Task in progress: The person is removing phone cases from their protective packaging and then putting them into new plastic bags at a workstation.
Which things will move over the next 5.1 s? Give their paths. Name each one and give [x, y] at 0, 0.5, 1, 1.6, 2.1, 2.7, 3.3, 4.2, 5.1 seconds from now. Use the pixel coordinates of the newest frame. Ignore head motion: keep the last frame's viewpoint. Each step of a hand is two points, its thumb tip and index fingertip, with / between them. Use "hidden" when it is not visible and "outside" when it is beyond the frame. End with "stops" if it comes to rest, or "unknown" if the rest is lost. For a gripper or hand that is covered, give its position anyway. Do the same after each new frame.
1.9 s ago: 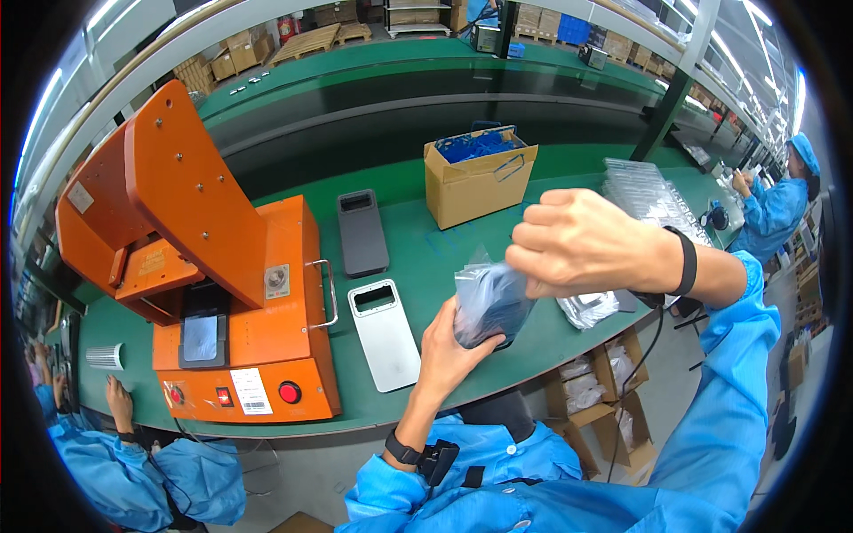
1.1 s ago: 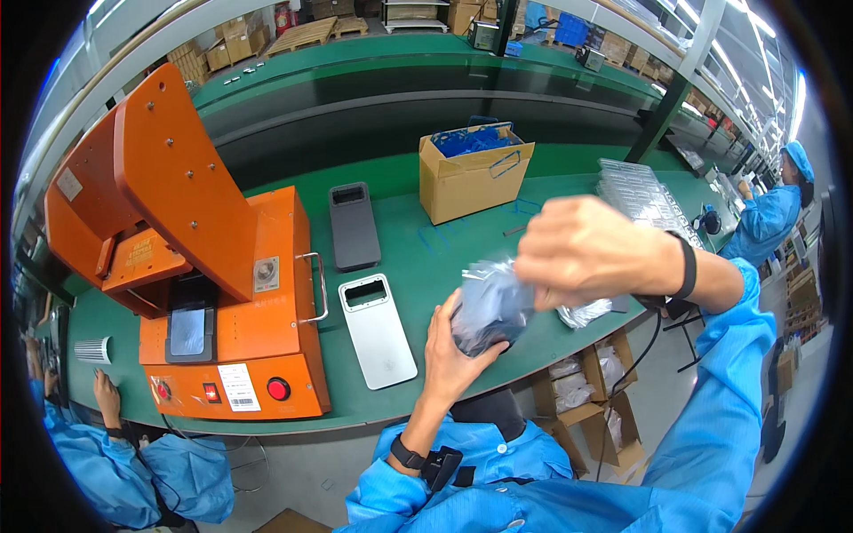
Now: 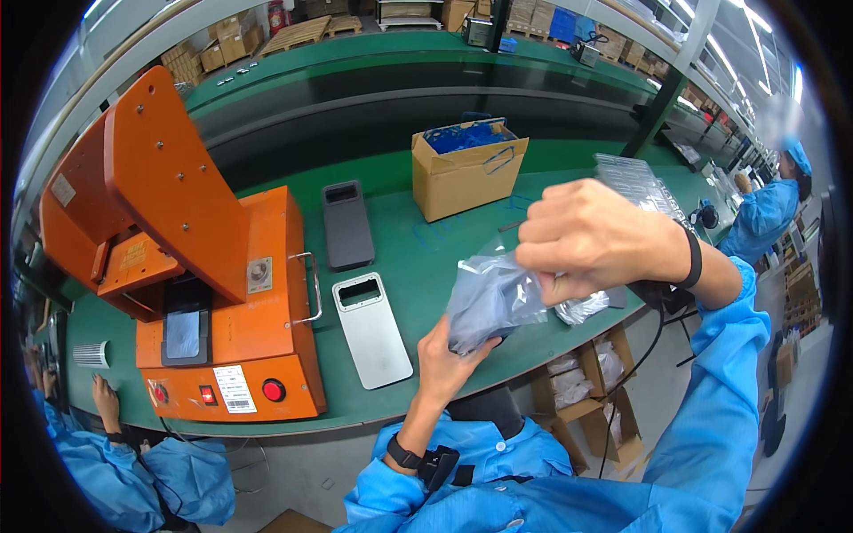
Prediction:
thick stack of dark gray phone cases: [480, 326] [467, 325] [471, 342] [474, 340] [486, 330] [475, 332] [465, 349] hidden [462, 349]
bunch of clear plastic bags: [493, 298] [485, 297] [489, 316] [493, 307] [498, 294] [491, 288] [497, 318] [510, 317] [539, 275]
left hand: [496, 339]/[468, 311] [489, 335]/[462, 304] [490, 349]/[467, 311] [498, 351]/[473, 311] [498, 346]/[477, 313] [486, 339]/[472, 321] [496, 353]/[473, 316] [485, 355]/[468, 318] [485, 349]/[465, 316]
right hand: [546, 275]/[555, 260] [540, 285]/[546, 268] [536, 298]/[540, 281] [543, 285]/[546, 267] [550, 262]/[559, 243] [525, 277]/[522, 238] [539, 291]/[539, 281] [561, 283]/[550, 267] [587, 244]/[578, 224]

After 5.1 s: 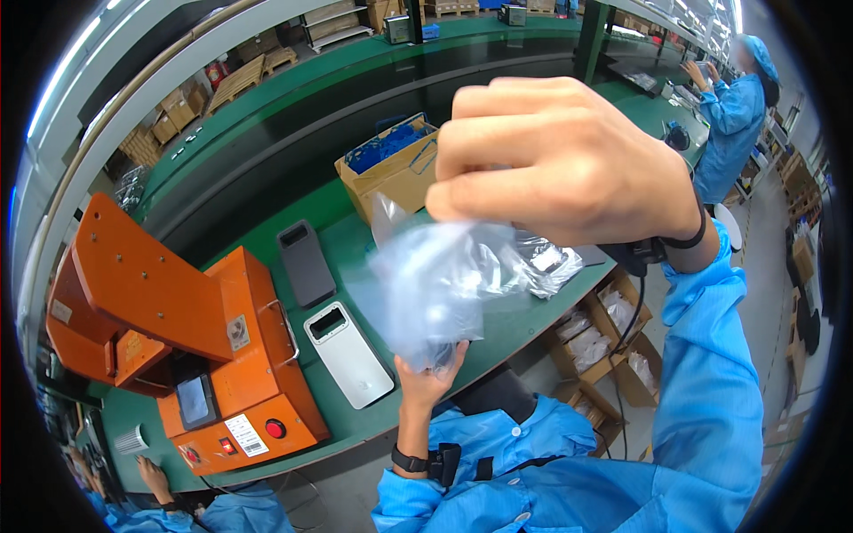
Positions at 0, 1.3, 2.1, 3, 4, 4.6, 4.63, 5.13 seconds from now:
thick stack of dark gray phone cases: [440, 349] [451, 323] [459, 332] [431, 298] [439, 299] stops
bunch of clear plastic bags: [429, 282] [416, 172] [582, 165] [600, 208] [519, 321] [514, 321] [517, 320] [567, 313]
left hand: [462, 344]/[434, 317] [459, 333]/[443, 319] [473, 327]/[460, 315] [444, 303]/[392, 287] [458, 327]/[500, 306] [487, 329]/[496, 325] [493, 332]/[503, 329] [550, 341]/[555, 303]
right hand: [482, 232]/[455, 218] [491, 60]/[470, 52] [657, 119]/[659, 96] [660, 177]/[651, 161] [544, 341]/[530, 329] [536, 358]/[534, 301] [536, 356]/[534, 300] [561, 294]/[559, 300]

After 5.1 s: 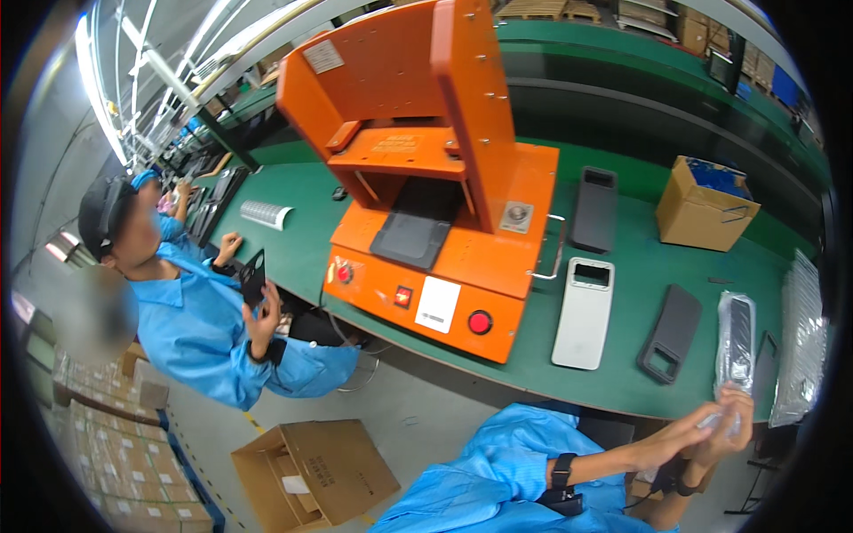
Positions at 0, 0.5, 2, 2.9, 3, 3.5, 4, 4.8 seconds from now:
thick stack of dark gray phone cases: [670, 333] [670, 333] [670, 333] [670, 333] [670, 333] [669, 298] [674, 293] [677, 294]
bunch of clear plastic bags: [722, 421] [716, 491] outside hidden hidden hidden hidden hidden
left hand: [702, 430]/[722, 406] [681, 449]/[695, 439] [682, 367]/[678, 367] [657, 369]/[668, 344] [653, 355]/[654, 326] [667, 348]/[659, 329] [676, 342]/[659, 328] [674, 346]/[662, 328]
right hand: [732, 403]/[726, 406] [745, 478]/[734, 486] outside/[551, 530] [678, 452]/[683, 444] [671, 443]/[676, 433] [662, 425]/[666, 406] [685, 268]/[696, 240] [684, 256]/[697, 264]

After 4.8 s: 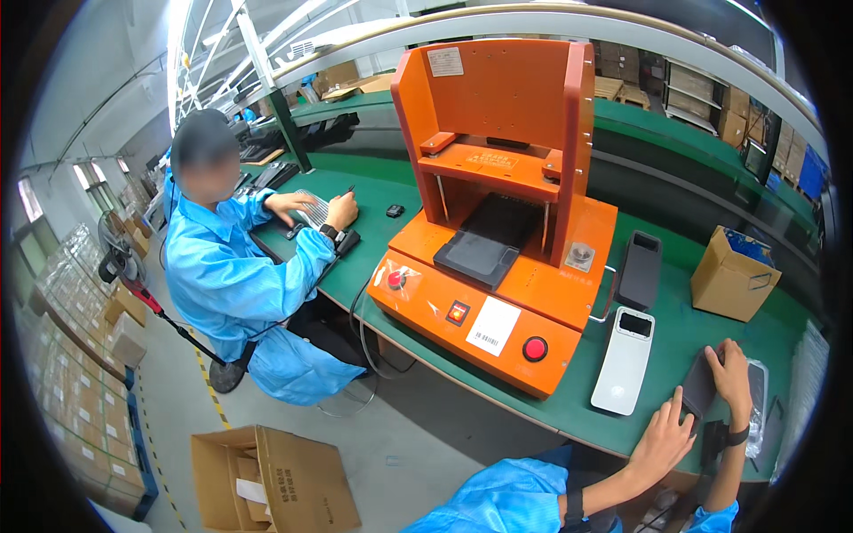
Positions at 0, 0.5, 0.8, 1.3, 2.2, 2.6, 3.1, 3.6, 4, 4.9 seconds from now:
thick stack of dark gray phone cases: [701, 385] [714, 398] [724, 417] [717, 460] [709, 457] [697, 444] [673, 481] [672, 486] [687, 443] [683, 446]
left hand: [690, 434]/[682, 416] [680, 444]/[692, 398] [701, 440]/[691, 381] [688, 454]/[692, 444] [688, 498]/[724, 432] [698, 473]/[712, 431] [678, 478]/[688, 472] [656, 477]/[681, 486] [682, 475]/[668, 442] [679, 428]/[689, 434]
right hand: [711, 351]/[721, 360] [732, 370]/[734, 362] [753, 394]/[752, 385] [744, 457]/[745, 444] [707, 464]/[694, 448] [688, 507]/[735, 439] outside/[702, 437] [701, 454]/[708, 437] [692, 424]/[702, 403] [699, 405]/[706, 391]

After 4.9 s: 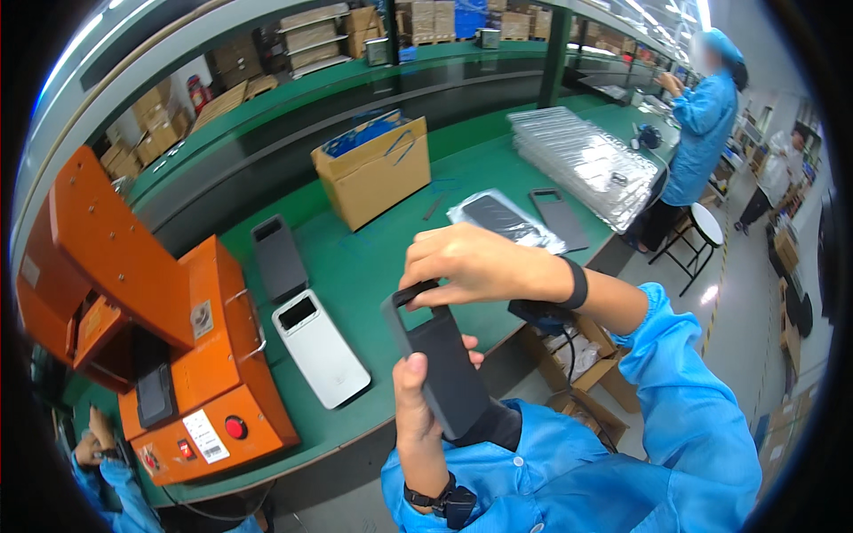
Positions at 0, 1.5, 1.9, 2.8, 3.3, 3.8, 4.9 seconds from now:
thick stack of dark gray phone cases: [440, 362] [420, 299] [407, 304] [407, 304] [407, 304] [407, 304] hidden
thin stack of dark gray phone cases: [560, 220] [560, 220] [562, 219] [565, 217] [567, 173] [539, 214] [405, 303]
left hand: [418, 352]/[454, 327] [483, 385]/[501, 368] [478, 397]/[497, 383] [469, 409]/[486, 397] [550, 414]/[552, 395] [527, 353]/[492, 312] [434, 351]/[415, 336]
right hand: [423, 309]/[416, 292] [399, 266]/[398, 248] [451, 206]/[450, 203] [553, 191]/[550, 181] [595, 141]/[587, 124] [584, 165]/[573, 147] [392, 263]/[385, 256]

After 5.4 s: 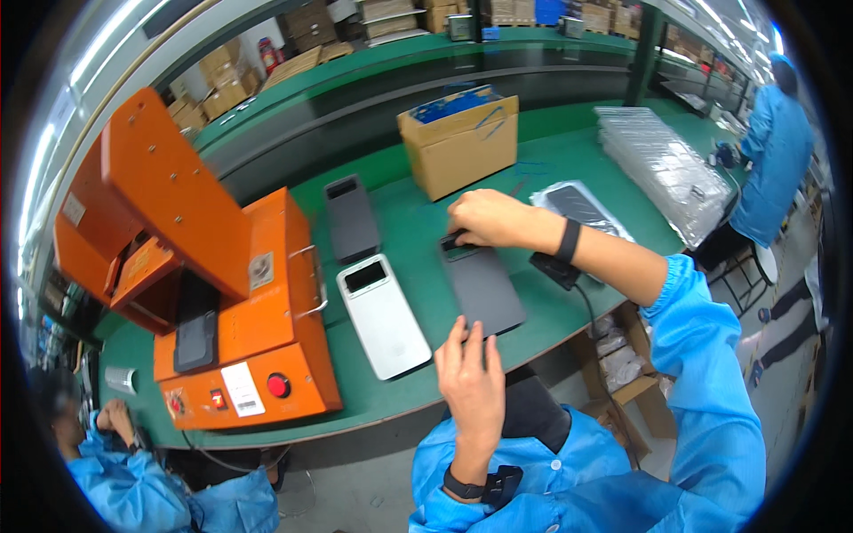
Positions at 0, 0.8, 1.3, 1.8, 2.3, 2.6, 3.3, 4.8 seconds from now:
stack of plastic-wrapped dark phone cases: [582, 217] [582, 217] [559, 228] [598, 221] [607, 224] [614, 219] [598, 206] [564, 186]
left hand: [487, 342]/[474, 327] [571, 327]/[566, 308] [570, 317]/[560, 297] [573, 291]/[516, 246] [574, 273]/[550, 252] [578, 273]/[562, 255] [580, 262]/[564, 250] [591, 251]/[526, 199]
right hand: [458, 245]/[458, 235] [559, 242]/[593, 217] [543, 253]/[574, 223] [559, 254]/[578, 198] [601, 241]/[592, 190] [617, 229]/[608, 204] [618, 210]/[614, 198] [616, 171]/[620, 154]

